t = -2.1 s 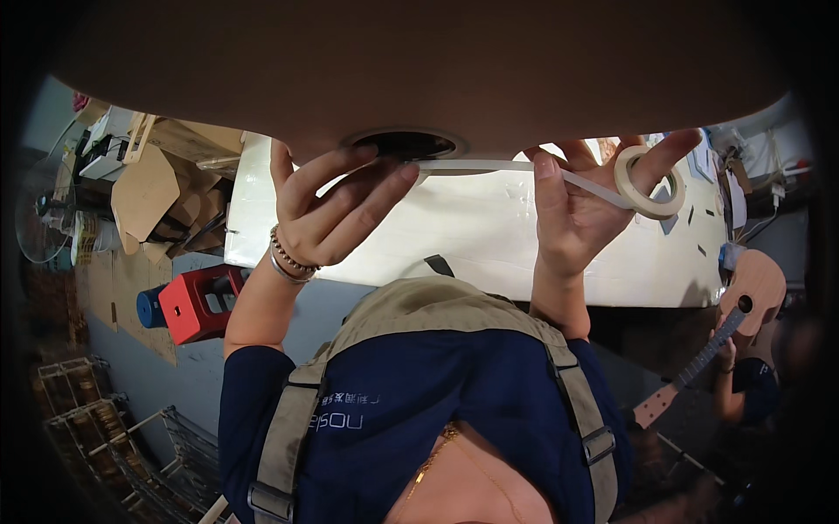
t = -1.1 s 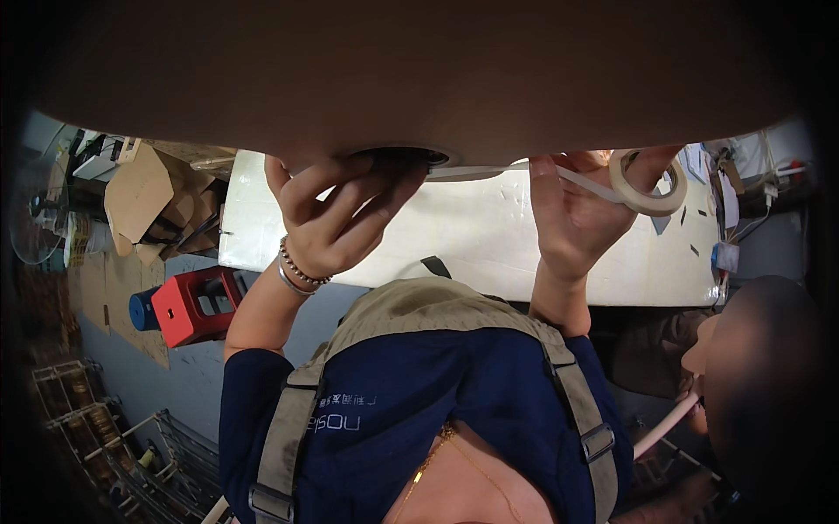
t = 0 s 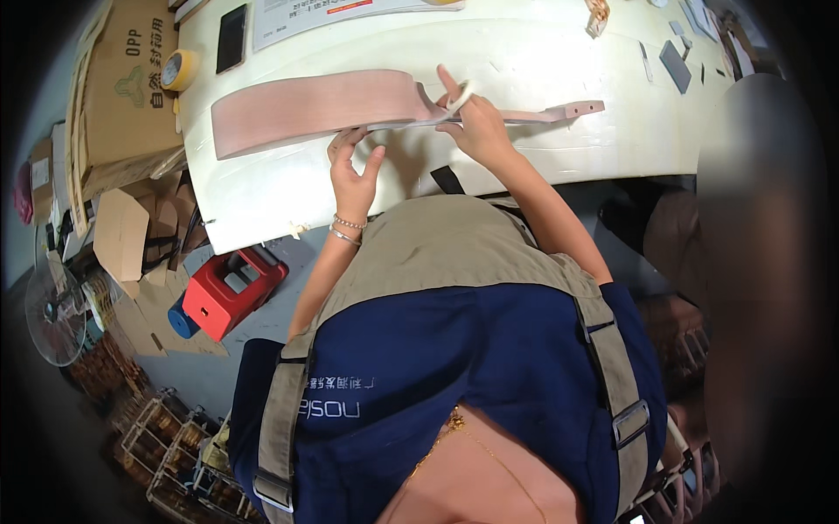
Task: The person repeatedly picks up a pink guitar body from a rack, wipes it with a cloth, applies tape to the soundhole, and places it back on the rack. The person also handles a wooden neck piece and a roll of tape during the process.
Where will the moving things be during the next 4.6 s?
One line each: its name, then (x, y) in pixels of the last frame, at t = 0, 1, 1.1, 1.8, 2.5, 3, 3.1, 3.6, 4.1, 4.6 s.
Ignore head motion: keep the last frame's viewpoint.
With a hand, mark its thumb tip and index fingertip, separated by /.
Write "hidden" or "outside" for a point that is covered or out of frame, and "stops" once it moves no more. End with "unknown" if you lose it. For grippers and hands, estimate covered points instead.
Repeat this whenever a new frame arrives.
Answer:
pink guitar with taped fretboard: (374, 105) (379, 105) (381, 105) (387, 107) (399, 106) (403, 102) (409, 97) (377, 86) (343, 115) (344, 134)
small white masking tape roll: (459, 98) (497, 123) (511, 123) (597, 137) (595, 136) (590, 132) (589, 131) (568, 147) (607, 130) (613, 133)
left hand: (381, 149)/(365, 130) (358, 143)/(366, 135) (357, 143)/(366, 135) (378, 157)/(390, 132) (417, 157)/(446, 121) (528, 144)/(557, 126) (536, 127)/(551, 113) (533, 121)/(525, 121) (463, 119)/(457, 105) (491, 135)/(491, 111)
right hand: (438, 131)/(437, 70) (468, 117)/(492, 83) (482, 119)/(508, 84) (580, 126)/(599, 110) (577, 123)/(597, 109) (573, 121)/(594, 106) (572, 120)/(593, 105) (558, 135)/(580, 130) (587, 126)/(609, 106) (494, 132)/(503, 92)

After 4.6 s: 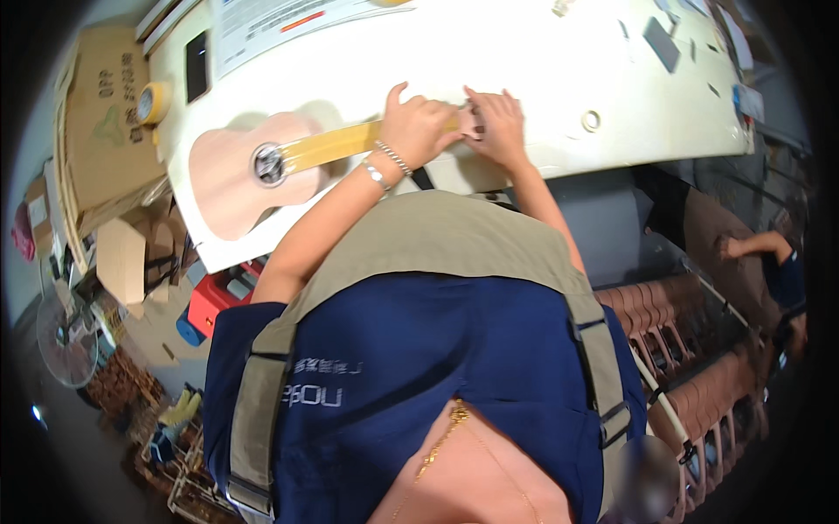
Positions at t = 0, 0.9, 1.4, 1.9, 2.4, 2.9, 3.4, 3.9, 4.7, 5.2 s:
pink guitar with taped fretboard: (308, 152) (309, 152) (310, 151) (311, 146) (318, 147) (358, 209) (450, 373) (383, 337) (365, 361) (368, 358)
left hand: (457, 137)/(456, 111) (279, 170)/(268, 136) (296, 170)/(289, 138) (356, 150)/(354, 123) (313, 123)/(307, 110) (239, 199)/(229, 151) (394, 258)/(425, 236) (385, 278)/(415, 269) (355, 264)/(383, 258) (346, 264)/(373, 259)
right hand: (464, 131)/(468, 89) (481, 129)/(474, 89) (483, 128)/(476, 88) (480, 126)/(474, 89) (443, 161)/(446, 150) (576, 268)/(554, 198) (445, 429)/(452, 424) (366, 358)/(367, 361) (379, 398)/(378, 403) (401, 397)/(400, 403)

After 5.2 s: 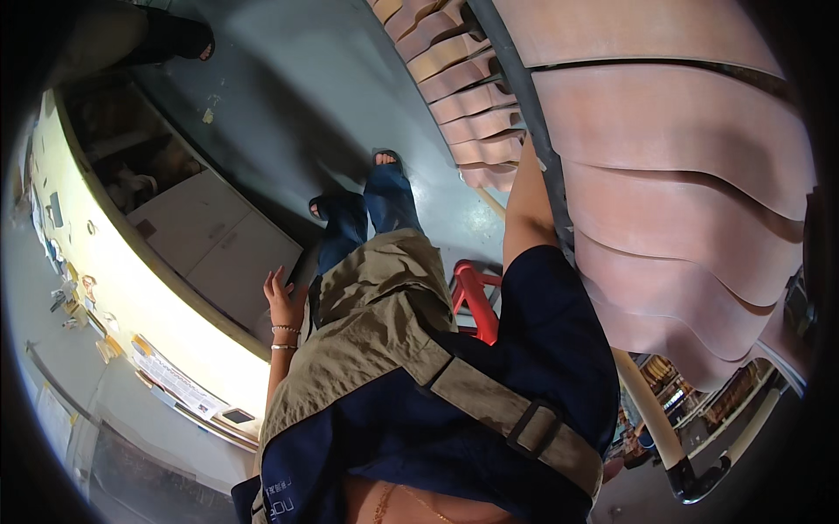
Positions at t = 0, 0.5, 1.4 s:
pink cutaway guitar with taped fretboard: (488, 152) (477, 176) (176, 370)
left hand: (303, 288)/(282, 266) (311, 255)/(287, 238) (246, 414)/(248, 399)
right hand: (549, 109)/(563, 105) (393, 157)/(405, 143) (79, 317)/(81, 315)

